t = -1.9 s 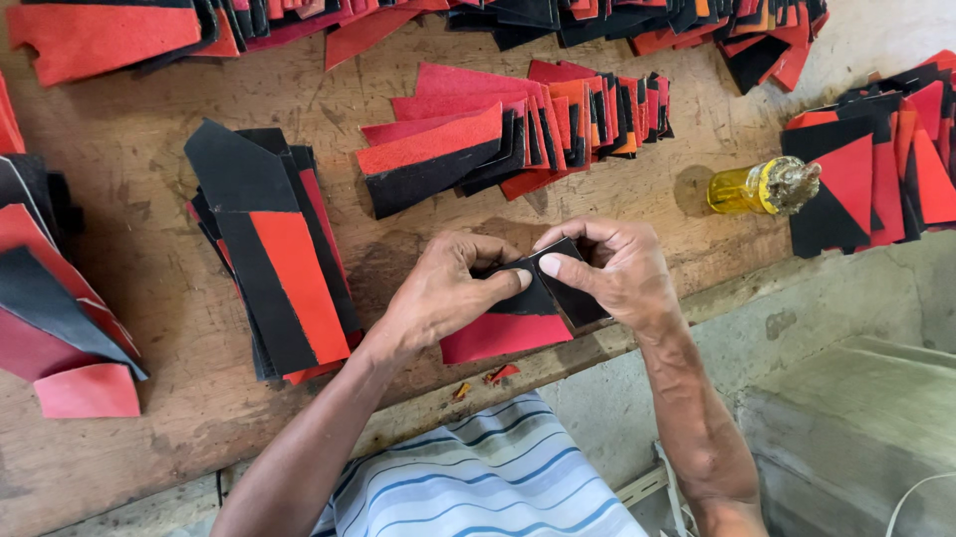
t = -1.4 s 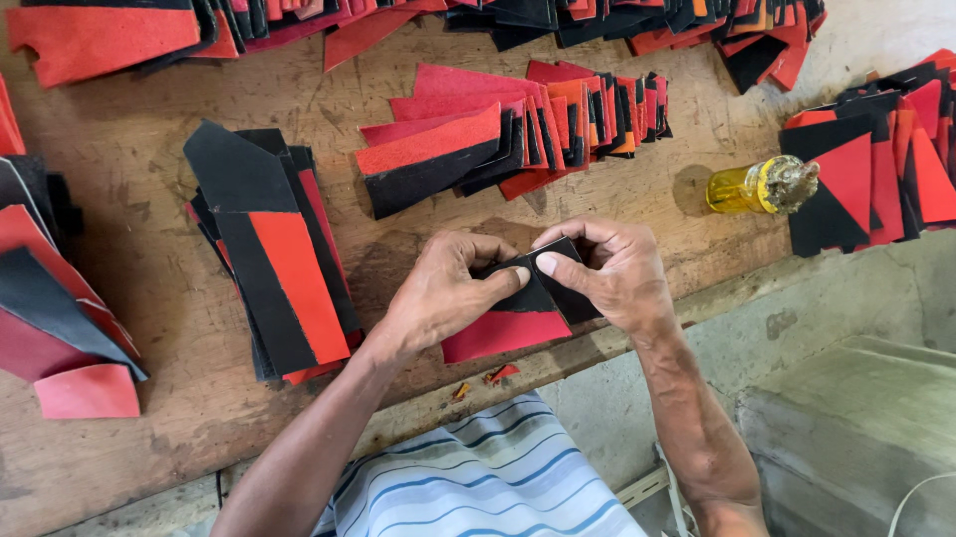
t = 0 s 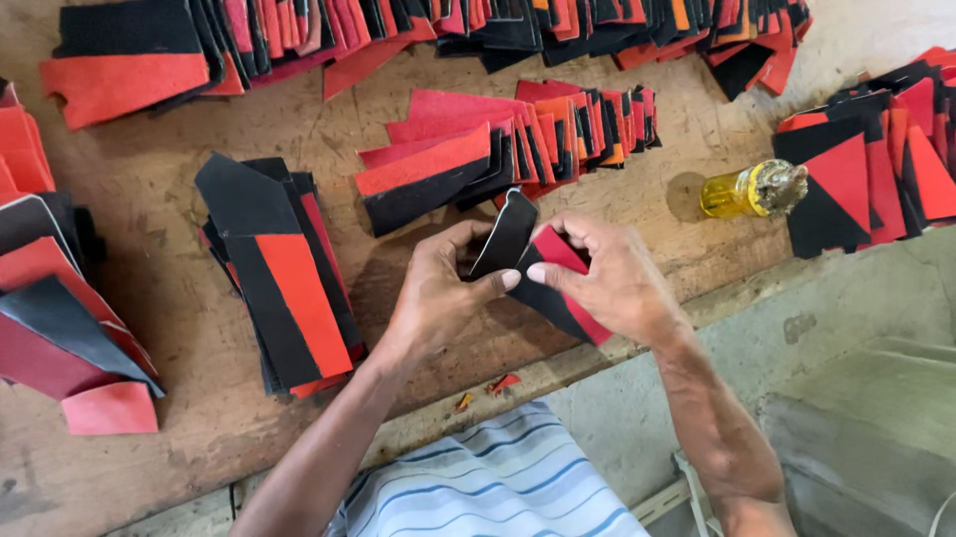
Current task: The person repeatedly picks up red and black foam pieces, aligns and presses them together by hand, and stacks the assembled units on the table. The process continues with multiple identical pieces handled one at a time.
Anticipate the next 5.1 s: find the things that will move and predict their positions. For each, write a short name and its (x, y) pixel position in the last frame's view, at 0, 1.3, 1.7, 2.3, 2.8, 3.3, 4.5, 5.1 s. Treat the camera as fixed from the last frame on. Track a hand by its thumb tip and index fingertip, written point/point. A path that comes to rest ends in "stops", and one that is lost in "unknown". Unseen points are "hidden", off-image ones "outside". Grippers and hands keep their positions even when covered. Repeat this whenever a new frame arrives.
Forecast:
small black foam strip: (505, 239) (512, 242) (516, 244) (510, 251) (520, 225) (524, 239) (517, 294) (509, 294)
left hand: (518, 281)/(511, 244) (513, 262)/(517, 247) (529, 296)/(524, 258) (519, 271)/(519, 243) (525, 273)/(524, 249) (523, 288)/(521, 257) (508, 256)/(517, 240) (522, 263)/(506, 218)
right hand: (538, 276)/(544, 250) (550, 278)/(554, 248) (542, 285)/(550, 255) (539, 273)/(544, 246) (538, 273)/(551, 241) (541, 282)/(540, 240) (552, 257)/(545, 255) (540, 272)/(544, 273)

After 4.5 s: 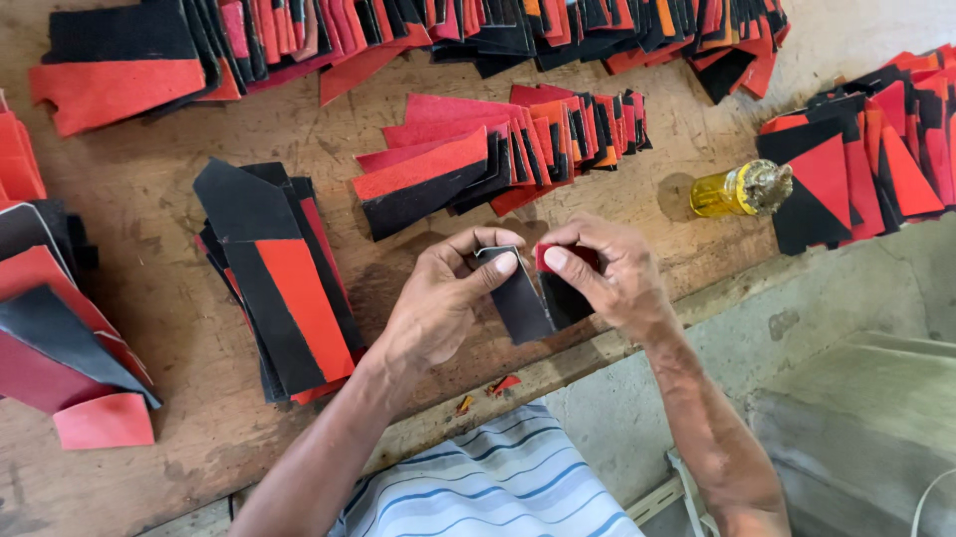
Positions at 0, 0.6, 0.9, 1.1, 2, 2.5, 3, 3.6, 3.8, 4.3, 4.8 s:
crimson and black foam panel: (568, 289) (554, 299) (553, 301) (553, 301) (557, 305) (561, 305) (559, 302) (555, 305) (552, 305) (558, 310) (564, 317)
left hand: (507, 258)/(515, 242) (522, 264)/(504, 220) (522, 265)/(501, 222) (523, 267)/(501, 225) (528, 280)/(513, 226) (518, 268)/(531, 269) (528, 273)/(534, 275) (529, 276)/(529, 270) (526, 275)/(523, 270) (531, 277)/(535, 277) (530, 284)/(533, 286)
right hand: (551, 258)/(544, 256) (540, 274)/(543, 275) (537, 272)/(541, 273) (535, 273)/(540, 272) (552, 283)/(552, 280) (550, 281)/(551, 279) (546, 281)/(553, 277) (543, 280)/(551, 278) (540, 283)/(549, 279) (546, 287)/(551, 279) (547, 292)/(556, 287)

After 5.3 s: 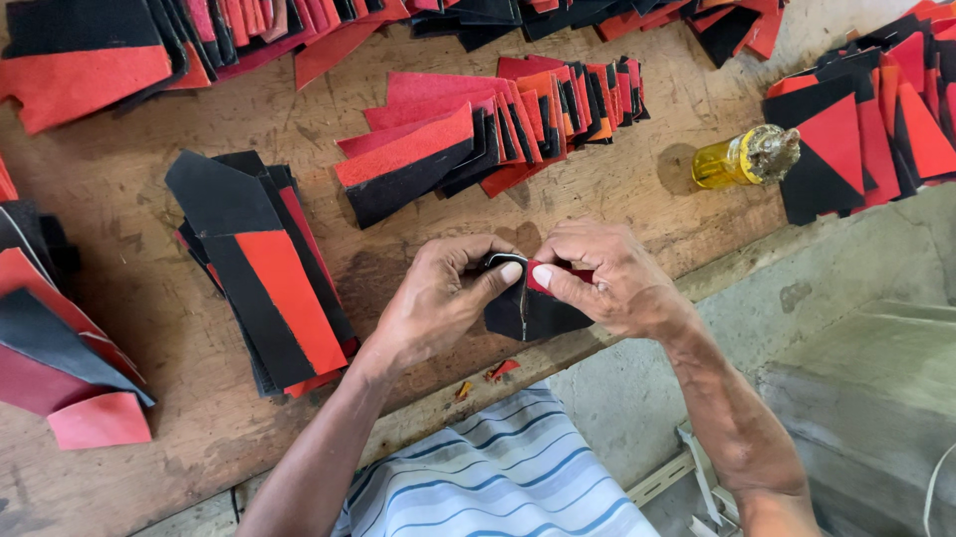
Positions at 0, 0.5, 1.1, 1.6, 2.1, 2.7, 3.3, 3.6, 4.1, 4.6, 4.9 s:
crimson and black foam panel: (554, 304) (553, 305) (551, 313) (557, 314) (548, 314) (555, 283) (558, 292) (556, 290) (552, 293) (567, 284) (567, 282)
small black foam strip: (505, 297) (504, 298) (504, 304) (509, 305) (506, 304) (504, 284) (505, 280) (504, 275) (503, 277) (516, 267) (514, 265)
left hand: (520, 272)/(518, 272) (518, 272)/(518, 274) (521, 278)/(521, 276) (525, 280)/(523, 276) (521, 273)/(519, 265) (517, 283)/(518, 232) (518, 286)/(523, 247) (521, 280)/(521, 244) (514, 276)/(505, 242) (524, 291)/(528, 240) (521, 287)/(520, 233)
right hand: (538, 276)/(546, 273) (535, 275)/(543, 272) (535, 288)/(543, 279) (537, 283)/(545, 282) (533, 278)/(543, 274) (541, 299)/(544, 267) (537, 295)/(551, 286) (536, 288)/(540, 279) (531, 281)/(550, 276) (549, 307)/(554, 289) (551, 300)/(547, 283)

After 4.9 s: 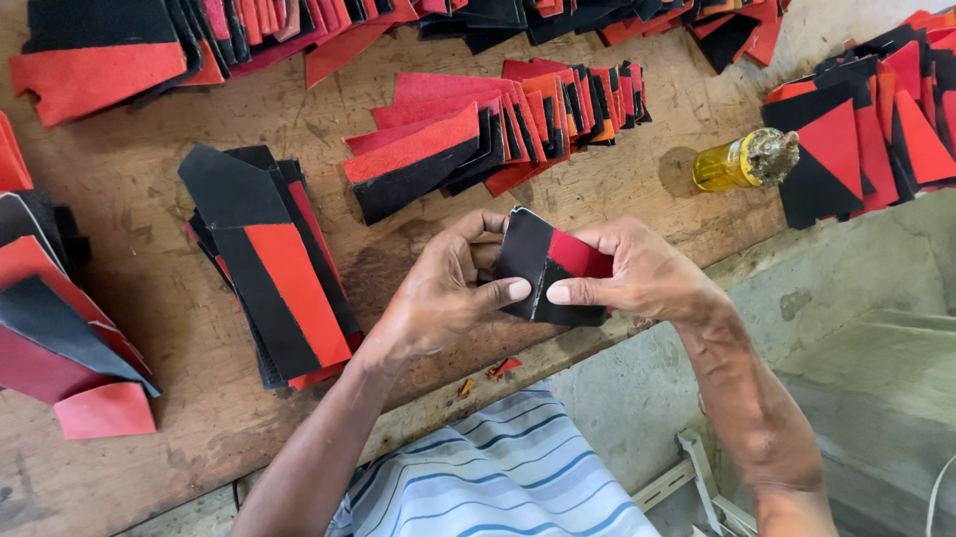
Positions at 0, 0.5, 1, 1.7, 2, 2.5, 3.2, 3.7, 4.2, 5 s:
crimson and black foam panel: (574, 280) (570, 275) (570, 280) (568, 281) (569, 280) (565, 272) (565, 277) (563, 277) (549, 287) (546, 286)
small black foam strip: (521, 263) (521, 256) (521, 257) (519, 253) (520, 252) (519, 243) (520, 245) (513, 252) (510, 254) (501, 259)
left hand: (528, 284)/(527, 231) (527, 279)/(515, 224) (527, 279)/(517, 224) (521, 271)/(527, 251) (525, 279)/(528, 248) (524, 268)/(520, 242) (523, 265)/(525, 240) (515, 255)/(527, 246) (513, 260)/(512, 255) (523, 261)/(533, 249)
right hand: (557, 298)/(553, 282) (553, 297)/(550, 274) (543, 293)/(542, 273) (547, 291)/(544, 274) (550, 293)/(541, 273) (545, 283)/(537, 257) (540, 266)/(532, 252) (544, 266)/(546, 261) (532, 268)/(535, 261) (543, 258)/(538, 253)

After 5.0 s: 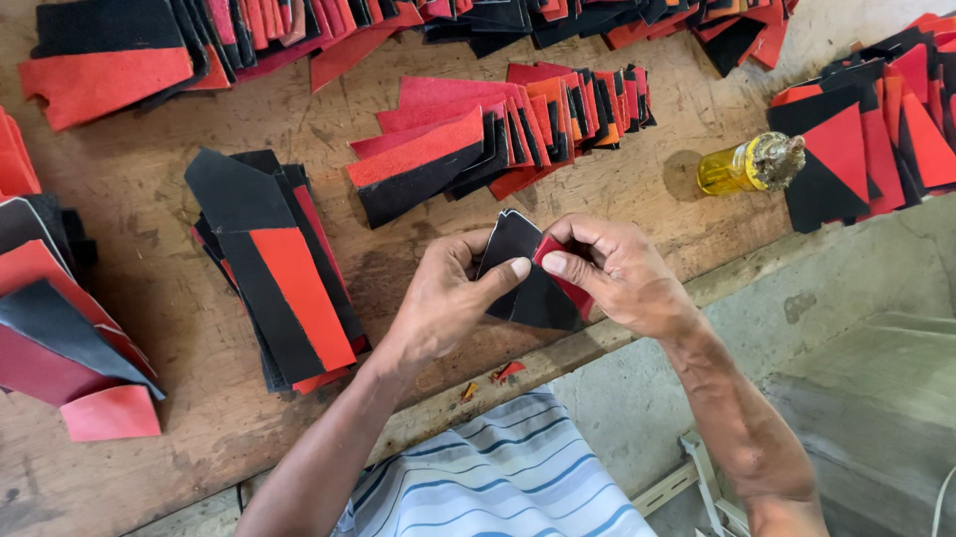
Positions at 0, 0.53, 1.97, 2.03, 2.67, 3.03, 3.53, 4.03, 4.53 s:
crimson and black foam panel: (550, 291) (552, 297) (544, 303) (544, 306) (549, 327) (541, 306) (534, 322) (536, 315) (564, 322)
small black foam strip: (505, 264) (500, 276) (496, 281) (496, 284) (498, 279) (503, 260) (493, 258) (509, 252) (540, 240)
left hand: (527, 266)/(536, 253) (520, 253)/(528, 258) (518, 256)/(514, 249) (518, 259)/(514, 251) (514, 268)/(510, 258) (516, 259)/(514, 236) (514, 270)/(514, 250) (523, 281)/(512, 223) (530, 285)/(520, 231)
right hand: (546, 262)/(542, 258) (537, 267)/(539, 261) (532, 257)/(534, 254) (532, 260)/(533, 258) (527, 272)/(524, 273) (547, 269)/(539, 265) (524, 281)/(534, 292) (536, 282)/(522, 262) (567, 255)/(550, 245)

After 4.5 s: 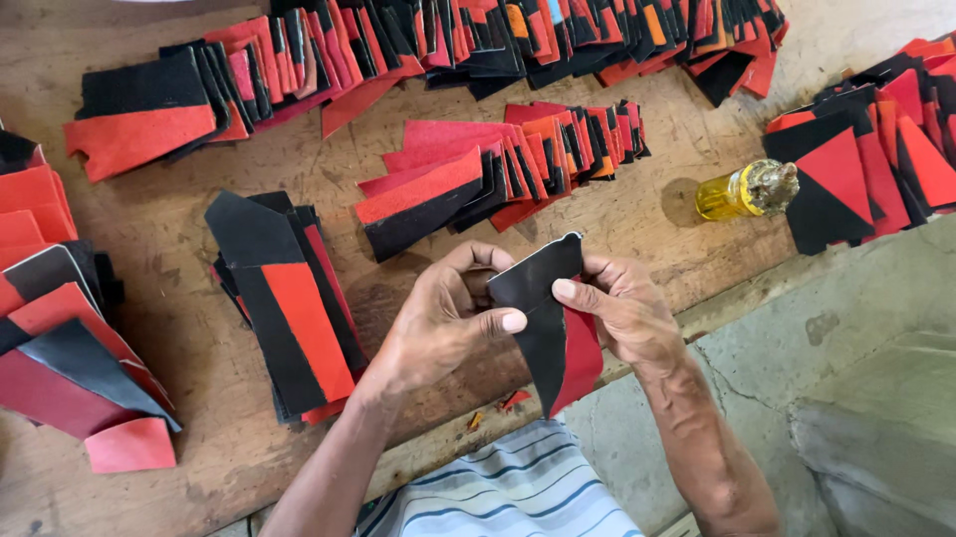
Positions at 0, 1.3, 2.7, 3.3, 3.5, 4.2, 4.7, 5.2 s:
crimson and black foam panel: (560, 349) (497, 329) (541, 344) (427, 340) (295, 346) (299, 343) (286, 360) (286, 360)
small black foam strip: (535, 272) (494, 264) (514, 286) (388, 233) (236, 265) (237, 265) (246, 271) (246, 271)
left hand: (522, 315)/(513, 263) (506, 284)/(498, 255) (514, 335)/(498, 265) (138, 368)/(67, 304) (231, 341)/(138, 281) (292, 344)/(181, 285) (440, 319)/(395, 252) (472, 221)/(468, 171)
right hand: (563, 284)/(547, 275) (539, 296)/(534, 257) (566, 292)/(549, 276) (379, 358)/(392, 266) (290, 368)/(320, 267) (309, 360)/(283, 286) (469, 336)/(450, 296) (518, 219)/(527, 171)

